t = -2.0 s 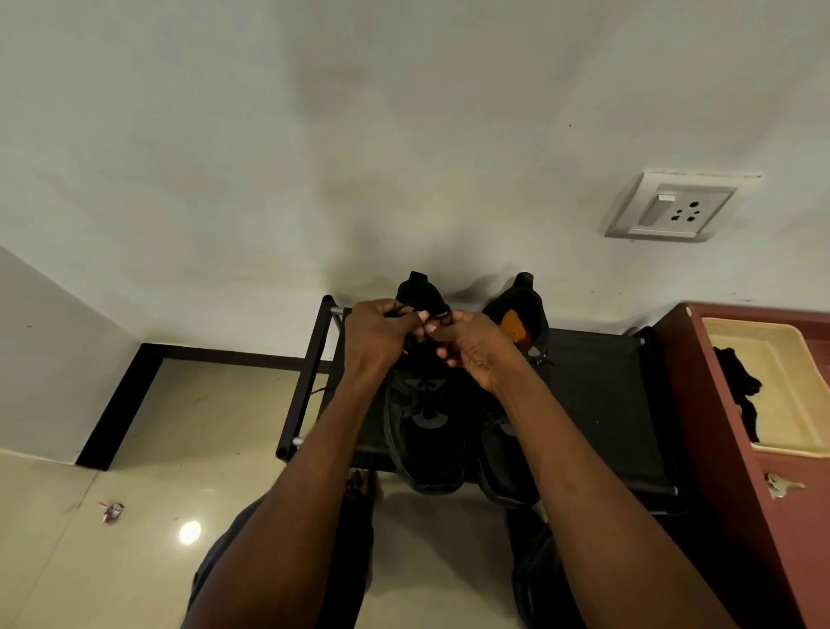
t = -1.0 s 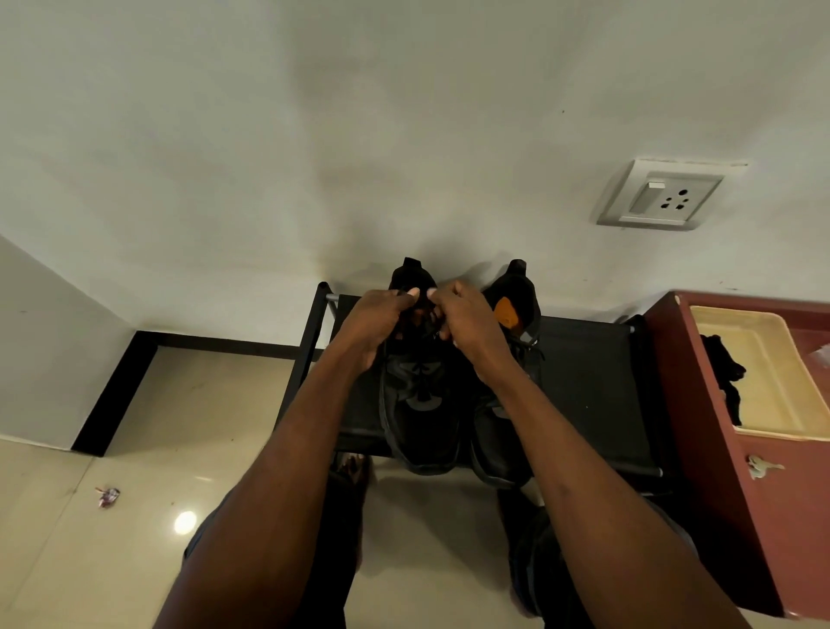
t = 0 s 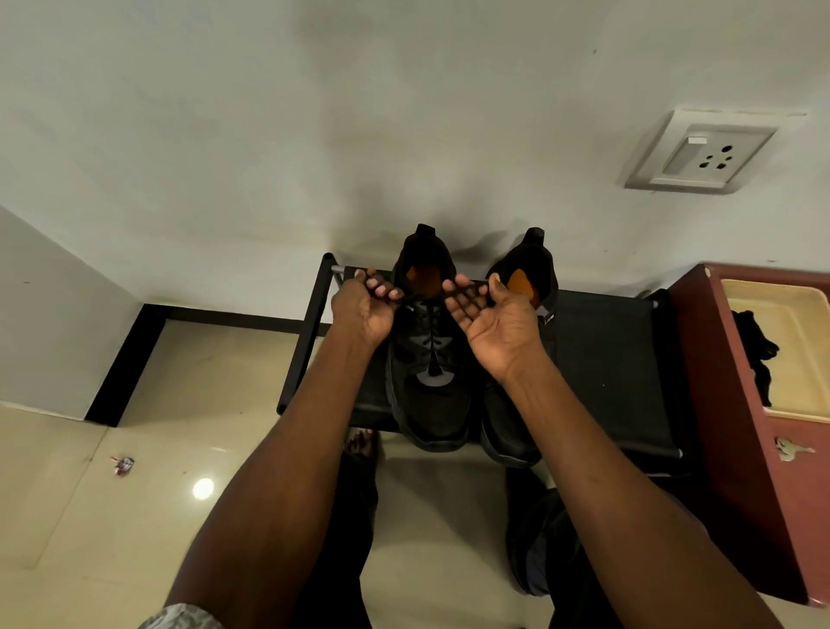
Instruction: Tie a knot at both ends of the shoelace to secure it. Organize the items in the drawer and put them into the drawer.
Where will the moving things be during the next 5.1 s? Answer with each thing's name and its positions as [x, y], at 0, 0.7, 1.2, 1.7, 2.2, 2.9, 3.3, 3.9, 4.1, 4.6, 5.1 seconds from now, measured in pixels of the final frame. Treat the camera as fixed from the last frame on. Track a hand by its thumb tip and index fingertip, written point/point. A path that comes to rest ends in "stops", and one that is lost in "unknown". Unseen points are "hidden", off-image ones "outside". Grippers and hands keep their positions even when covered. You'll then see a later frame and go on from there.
black sneaker: [429, 348] [429, 348] [429, 348] [427, 353] [431, 344] [438, 347] [454, 353] [472, 362] [441, 333] [432, 328] [538, 471]
black sneaker: [519, 370] [519, 370] [519, 370] [523, 368] [521, 359] [523, 365] [534, 399] [369, 353] [349, 332] [355, 333] [339, 348]
black shoelace: [425, 301] [425, 296] [429, 337] [440, 344] [440, 344] [440, 344] hidden hidden hidden hidden hidden
left hand: [364, 276]/[373, 273] [354, 258]/[366, 266] [398, 345]/[399, 362] [443, 346]/[413, 313] [415, 348]/[413, 309] [401, 323]/[411, 309] [400, 332]/[395, 316] [346, 345]/[343, 362] [342, 369]/[334, 379] [333, 355]/[335, 367] [452, 364]/[440, 347]
right hand: [487, 277]/[481, 288] [486, 268]/[482, 279] [453, 322]/[461, 347] [526, 305]/[517, 298] [522, 295]/[513, 272] [492, 285]/[471, 279] [530, 316]/[542, 318] [396, 391]/[414, 395] [376, 371]/[389, 384] [390, 371]/[392, 386] [492, 386]/[490, 375]

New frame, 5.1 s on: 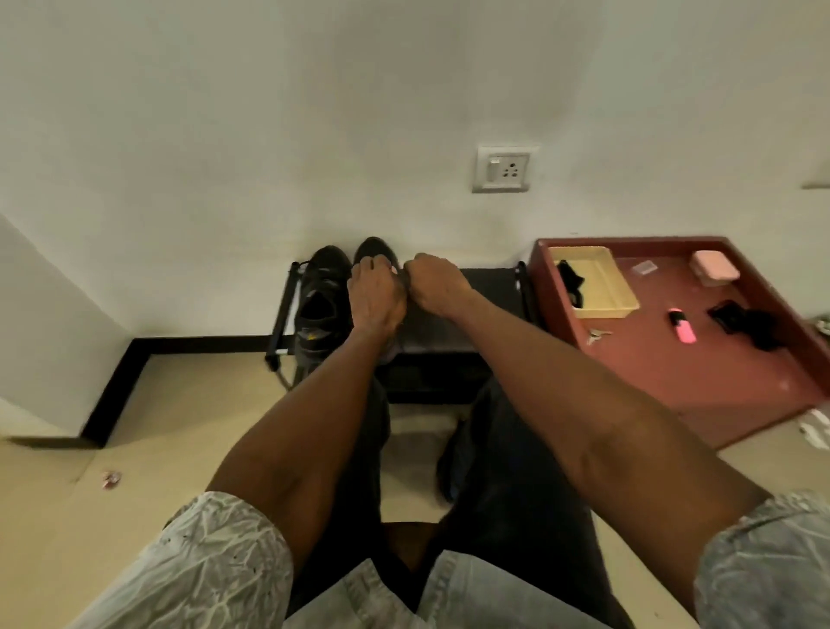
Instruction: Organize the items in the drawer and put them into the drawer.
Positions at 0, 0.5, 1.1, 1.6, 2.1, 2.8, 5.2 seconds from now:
red-brown drawer: [759, 418] [759, 418] [723, 425] [719, 428] [723, 469] [728, 518] [728, 518]
left hand: [391, 270]/[385, 269] [675, 357]/[669, 340] [694, 408]/[695, 396] [697, 417]/[700, 402] [690, 484]/[689, 485] [724, 431]/[714, 426] [760, 399]/[762, 408]
right hand: [414, 279]/[415, 280] [708, 357]/[705, 359] [697, 430]/[701, 430] [708, 429]/[705, 434] [757, 544]/[754, 545] [816, 475]/[806, 469] [784, 456]/[792, 461]

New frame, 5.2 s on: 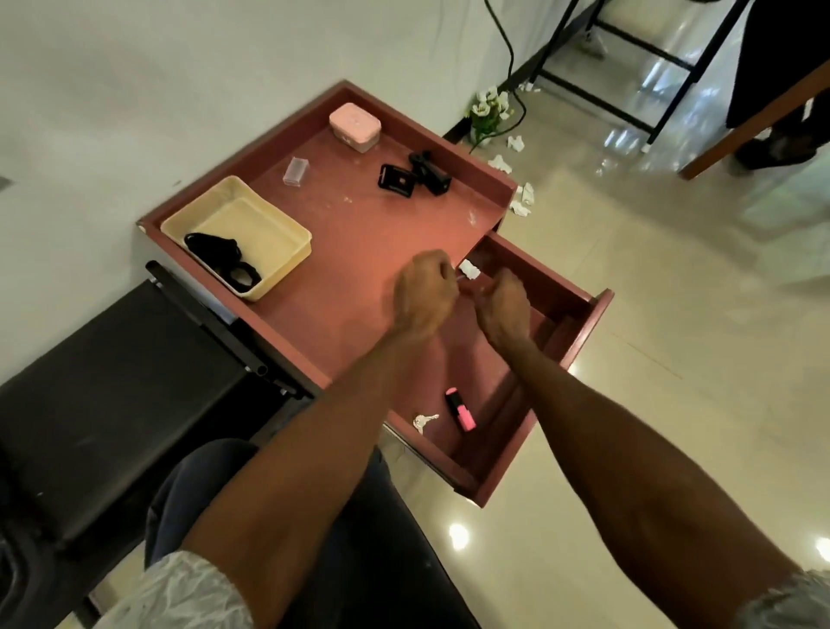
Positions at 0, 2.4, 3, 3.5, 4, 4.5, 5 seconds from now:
red-brown drawer: [493, 366] [493, 366] [493, 366] [493, 366] [493, 366] [493, 366] [474, 352]
black plastic clip mount: [415, 176] [471, 358] [474, 348] stops
small pink box: [355, 127] [355, 127] [345, 113] [365, 154] [476, 281] [465, 294] [465, 294]
left hand: [436, 270]/[442, 278] [465, 276]/[453, 277] [361, 231]/[329, 210] [357, 224]/[329, 209] [441, 273]/[413, 240] [436, 275]/[410, 243] [399, 297]/[399, 274]
right hand: [484, 293]/[491, 289] [490, 316]/[497, 294] [359, 152]/[363, 104] [371, 173]/[385, 149] [460, 296]/[483, 293] [466, 317]/[495, 322] [556, 312]/[554, 347]

